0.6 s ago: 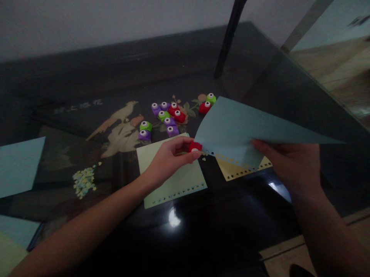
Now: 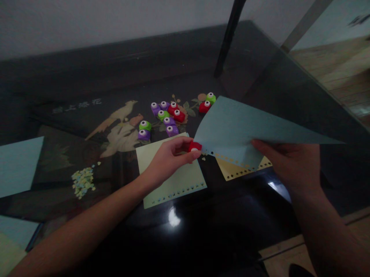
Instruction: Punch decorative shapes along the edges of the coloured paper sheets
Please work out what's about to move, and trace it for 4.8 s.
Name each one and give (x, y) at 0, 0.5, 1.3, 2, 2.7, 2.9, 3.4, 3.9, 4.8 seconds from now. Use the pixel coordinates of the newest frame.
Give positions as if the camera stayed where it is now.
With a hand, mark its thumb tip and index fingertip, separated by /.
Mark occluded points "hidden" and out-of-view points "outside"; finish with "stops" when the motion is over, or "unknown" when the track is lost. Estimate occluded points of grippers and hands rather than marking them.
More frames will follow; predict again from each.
light blue paper sheet: (247, 131) (247, 131) (246, 132) (246, 132) (248, 131) (251, 128) (249, 129) (254, 127) (266, 117)
left hand: (202, 153)/(199, 148) (202, 154)/(200, 148) (202, 153)/(200, 149) (202, 153)/(200, 148) (201, 153)/(201, 146) (202, 152)/(202, 145) (203, 157)/(203, 147) (205, 162)/(205, 145) (198, 161)/(206, 141)
right hand: (252, 143)/(254, 143) (251, 143)/(254, 145) (251, 143)/(254, 143) (249, 143)/(253, 142) (251, 143)/(256, 142) (252, 144)/(260, 146) (252, 145)/(259, 151) (255, 142)/(264, 154) (265, 137)/(274, 143)

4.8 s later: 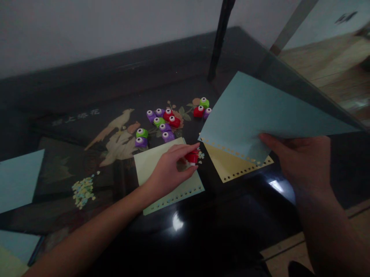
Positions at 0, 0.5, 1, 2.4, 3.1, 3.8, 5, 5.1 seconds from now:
light blue paper sheet: (257, 118) hidden hidden (276, 120) (280, 120) (248, 145) (233, 147) (233, 147)
red craft punch: (192, 157) (191, 154) (190, 152) (202, 117) hidden hidden (204, 111) (204, 111)
left hand: (194, 164)/(201, 144) (189, 163)/(203, 152) (188, 159)/(201, 145) (205, 119)/(208, 117) (211, 118)/(213, 113) (214, 114)/(215, 117) (205, 130)/(209, 130) (205, 130)/(208, 130)

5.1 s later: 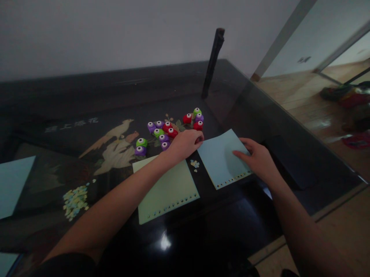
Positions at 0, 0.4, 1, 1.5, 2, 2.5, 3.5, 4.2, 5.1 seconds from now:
left hand: (199, 142)/(202, 143) (199, 142)/(203, 142) (200, 142)/(202, 142) (201, 142)/(202, 142) (201, 142)/(202, 142) (201, 140)/(202, 140) (146, 171)/(141, 159) (148, 173)/(146, 159) (145, 172)/(145, 159)
right hand: (234, 151)/(235, 141) (235, 151)/(235, 139) (235, 153)/(236, 137) (236, 152)/(235, 141) (235, 151)/(233, 146) (234, 151)/(232, 146) (177, 159)/(176, 147) (178, 161)/(178, 147) (182, 157)/(182, 157)

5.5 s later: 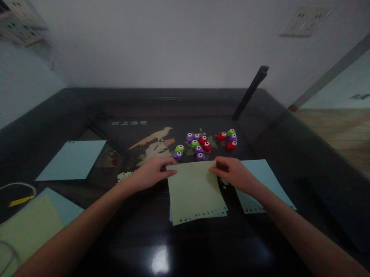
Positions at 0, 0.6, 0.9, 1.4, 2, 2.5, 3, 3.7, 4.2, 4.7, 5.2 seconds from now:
pale green paper sheet: (195, 189) (197, 161) (198, 160) (198, 161) (176, 137) (155, 123) (157, 124) (162, 127) (165, 129) (211, 133) (212, 138)
red craft punch: (207, 146) (207, 146) (207, 146) (207, 146) (207, 146) (207, 146) (207, 146) (207, 146) (209, 147) (243, 173) (236, 175)
left hand: (176, 171)/(176, 172) (180, 164)/(175, 174) (188, 179)/(181, 191) (188, 182)/(183, 187) (173, 161)/(169, 174) (160, 146)/(157, 156) (161, 146)/(160, 157) (165, 148)/(160, 163) (168, 152)/(167, 163) (212, 157)/(211, 168) (217, 163)/(216, 172)
right hand: (211, 169)/(219, 173) (217, 163)/(216, 164) (218, 160)/(216, 160) (217, 157)/(217, 161) (220, 154)/(217, 158) (215, 161)/(213, 165) (209, 160)/(208, 160) (210, 149)/(210, 143) (207, 149)/(208, 145) (238, 180)/(234, 164) (235, 182)/(231, 170)

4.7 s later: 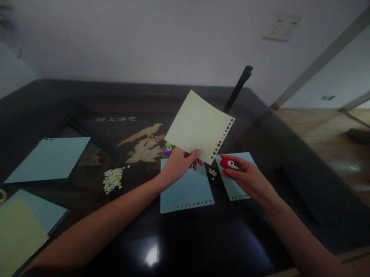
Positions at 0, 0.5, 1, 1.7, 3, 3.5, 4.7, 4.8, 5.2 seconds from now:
pale green paper sheet: (199, 128) (200, 133) (200, 133) (201, 133) (204, 136) stops
red craft punch: (228, 163) (223, 160) (222, 159) (224, 159) (223, 162) (222, 162) stops
left hand: (201, 151)/(200, 161) (205, 156)/(205, 165) (205, 158)/(206, 170) (206, 160)/(205, 172) (209, 164)/(205, 179) stops
right hand: (224, 171)/(221, 157) (221, 173)/(218, 162) (222, 168)/(218, 165) (220, 171)/(219, 166) (217, 173)/(217, 168) (217, 172)/(218, 170) (217, 171)/(215, 167) stops

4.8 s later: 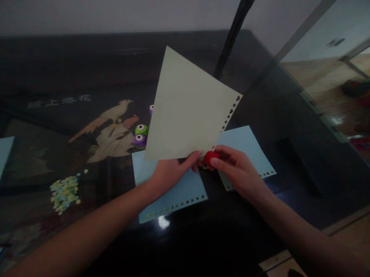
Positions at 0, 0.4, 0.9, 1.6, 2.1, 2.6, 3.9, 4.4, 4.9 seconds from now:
pale green paper sheet: (188, 112) (188, 111) (187, 109) (182, 107) (173, 105) (184, 106) (173, 102) (160, 93) (182, 102)
red craft punch: (212, 158) (211, 159) (213, 158) (215, 160) (224, 156) (234, 159) hidden (244, 114) (237, 106)
left hand: (199, 152)/(194, 170) (198, 153)/(194, 172) (195, 150)/(193, 169) (193, 147)/(193, 165) (189, 139)/(196, 156) (192, 143)/(195, 161) (179, 130)/(179, 148) (171, 124)/(169, 135) (181, 131)/(178, 145)
right hand: (208, 160)/(206, 154) (210, 160)/(207, 154) (211, 160)/(208, 150) (213, 160)/(210, 151) (224, 147)/(212, 148) (231, 141)/(213, 149) (221, 149)/(217, 136) (224, 106)/(226, 98) unknown

